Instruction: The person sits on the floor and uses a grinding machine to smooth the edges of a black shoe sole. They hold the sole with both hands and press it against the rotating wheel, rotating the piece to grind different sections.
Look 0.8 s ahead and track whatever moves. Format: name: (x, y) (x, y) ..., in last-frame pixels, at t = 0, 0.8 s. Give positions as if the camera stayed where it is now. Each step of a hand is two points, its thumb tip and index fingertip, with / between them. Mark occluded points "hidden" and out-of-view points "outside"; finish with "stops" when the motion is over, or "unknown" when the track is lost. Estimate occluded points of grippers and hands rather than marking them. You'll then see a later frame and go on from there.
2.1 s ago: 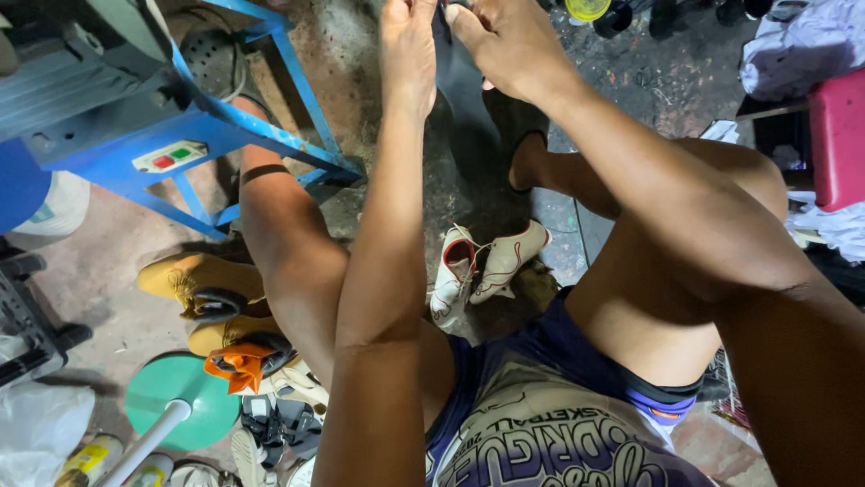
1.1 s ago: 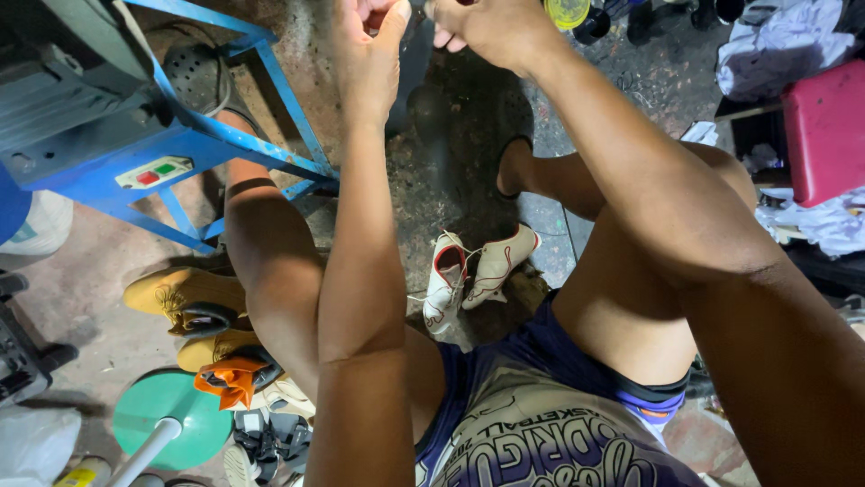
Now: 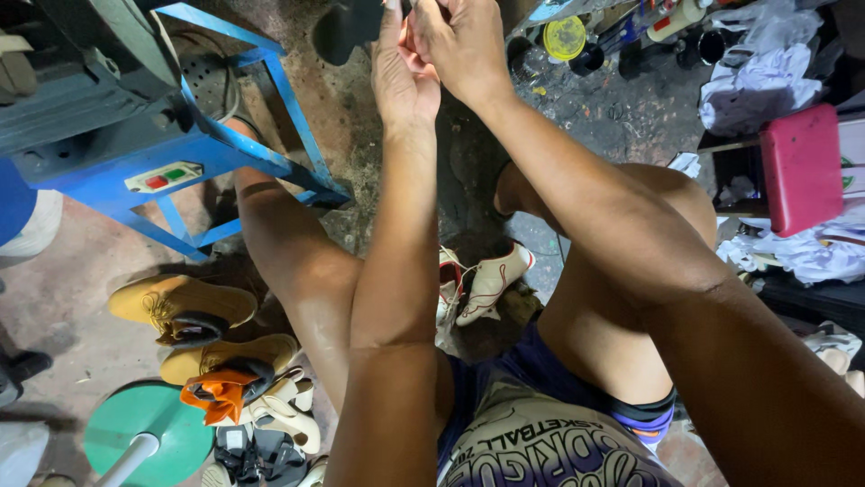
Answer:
black shoe sole: (362, 19) (350, 41)
left hand: (387, 7)/(407, 10) (385, 8)/(401, 31)

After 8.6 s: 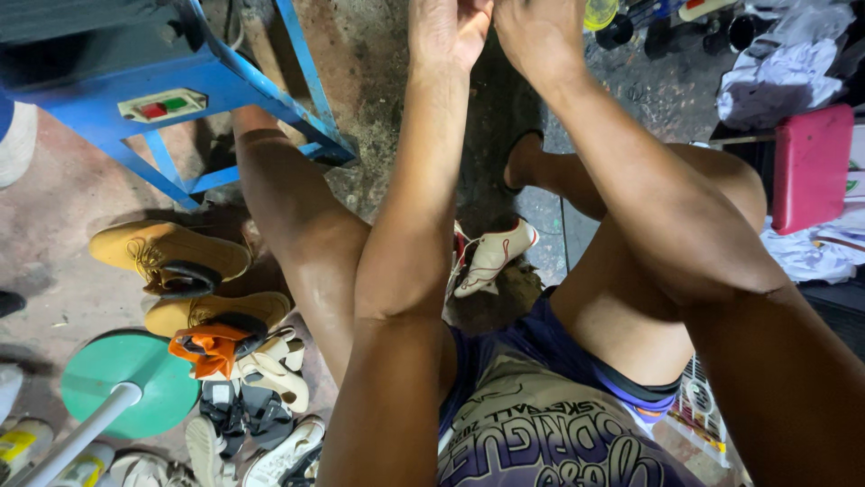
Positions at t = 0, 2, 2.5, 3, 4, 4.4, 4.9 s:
black shoe sole: hidden hidden hidden hidden (522, 5) (529, 8) (467, 99)
right hand: (520, 9)/(521, 10) outside/(491, 1) unknown

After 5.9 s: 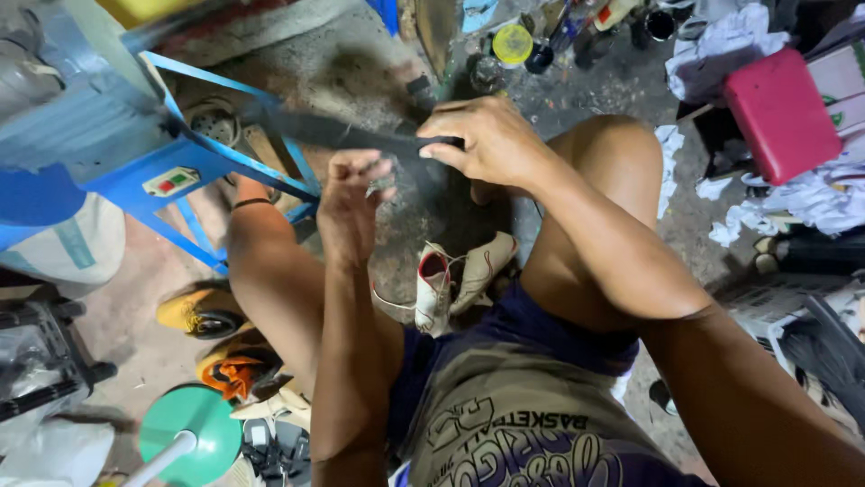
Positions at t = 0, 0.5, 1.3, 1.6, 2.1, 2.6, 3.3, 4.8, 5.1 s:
black shoe sole: (358, 137) (353, 117) (394, 128) (401, 160) (388, 93) (379, 65) (392, 76) (386, 75) (392, 79)
left hand: (355, 178)/(366, 160) (387, 140)/(349, 111) (407, 151)/(384, 121) (371, 150)/(366, 133) (322, 49)/(350, 48) (324, 18)/(356, 32) (339, 22)/(362, 20) (328, 21)/(355, 22) (330, 26)/(356, 26)
right hand: (426, 157)/(426, 142) (426, 158)/(423, 142) (400, 140)/(388, 111) (382, 135)/(369, 132) (351, 52)/(353, 86) (340, 15)/(352, 55) (350, 23)/(359, 61) (339, 28)/(349, 65) (338, 30)/(346, 65)

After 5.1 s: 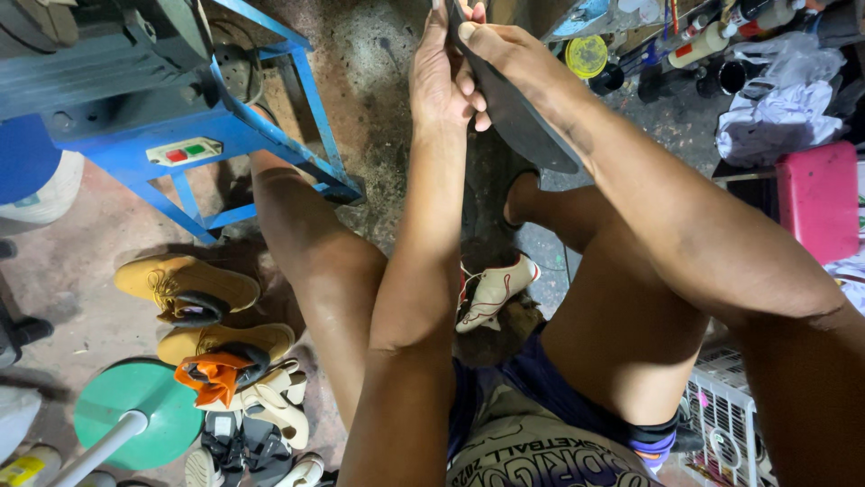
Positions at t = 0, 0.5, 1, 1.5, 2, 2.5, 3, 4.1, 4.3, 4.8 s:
black shoe sole: (493, 84) (496, 118) (464, 85) (443, 103) (470, 95) (507, 58) (506, 91) (515, 103) (506, 103) (516, 124)
left hand: (430, 3)/(457, 7) (430, 37)/(455, 36) (456, 70)/(455, 59) (242, 133)/(263, 124) (154, 151)/(171, 125) (490, 131)/(472, 101) (481, 128)/(470, 136) (480, 142)/(481, 128) (478, 118)/(484, 98) (448, 108)/(439, 89)
right hand: (462, 24)/(455, 63) (476, 77)/(455, 91) (479, 117)/(460, 118) (453, 102)/(467, 112) (497, 80)/(497, 93) (546, 8)/(534, 47) (561, 17)/(553, 3) (541, 20)/(540, 52) (521, 35)/(524, 68) (498, 93)/(474, 101)

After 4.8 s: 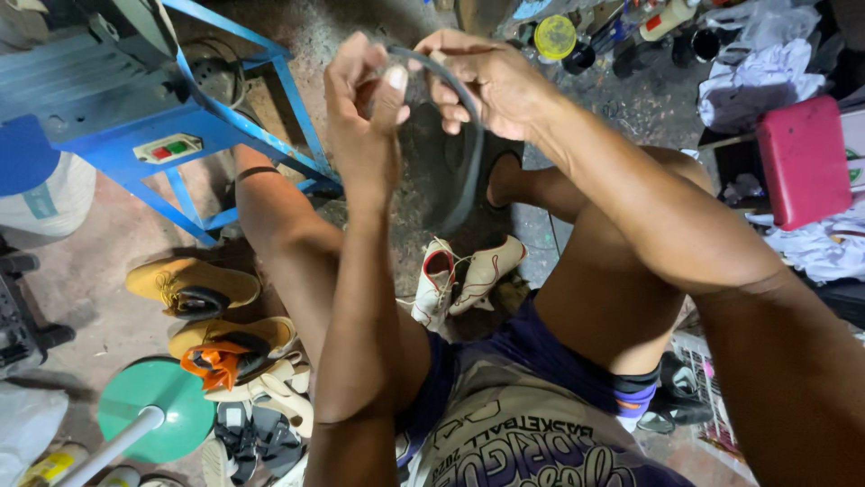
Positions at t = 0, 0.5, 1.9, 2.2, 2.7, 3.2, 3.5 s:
black shoe sole: (457, 88) (467, 132) (447, 115) (417, 105) (431, 99) (430, 88) (441, 66)
left hand: (390, 78)/(383, 63) (399, 101)/(403, 85) (212, 145)/(229, 146) (188, 153)/(206, 147) (321, 110)/(330, 98) (394, 45)/(417, 41) (414, 33)/(436, 61)
right hand: (438, 61)/(416, 70) (413, 105)/(412, 125) (421, 63)/(427, 80) (409, 55)/(410, 69) (425, 43)/(434, 56) (432, 40)/(432, 36) (433, 24)/(433, 18)

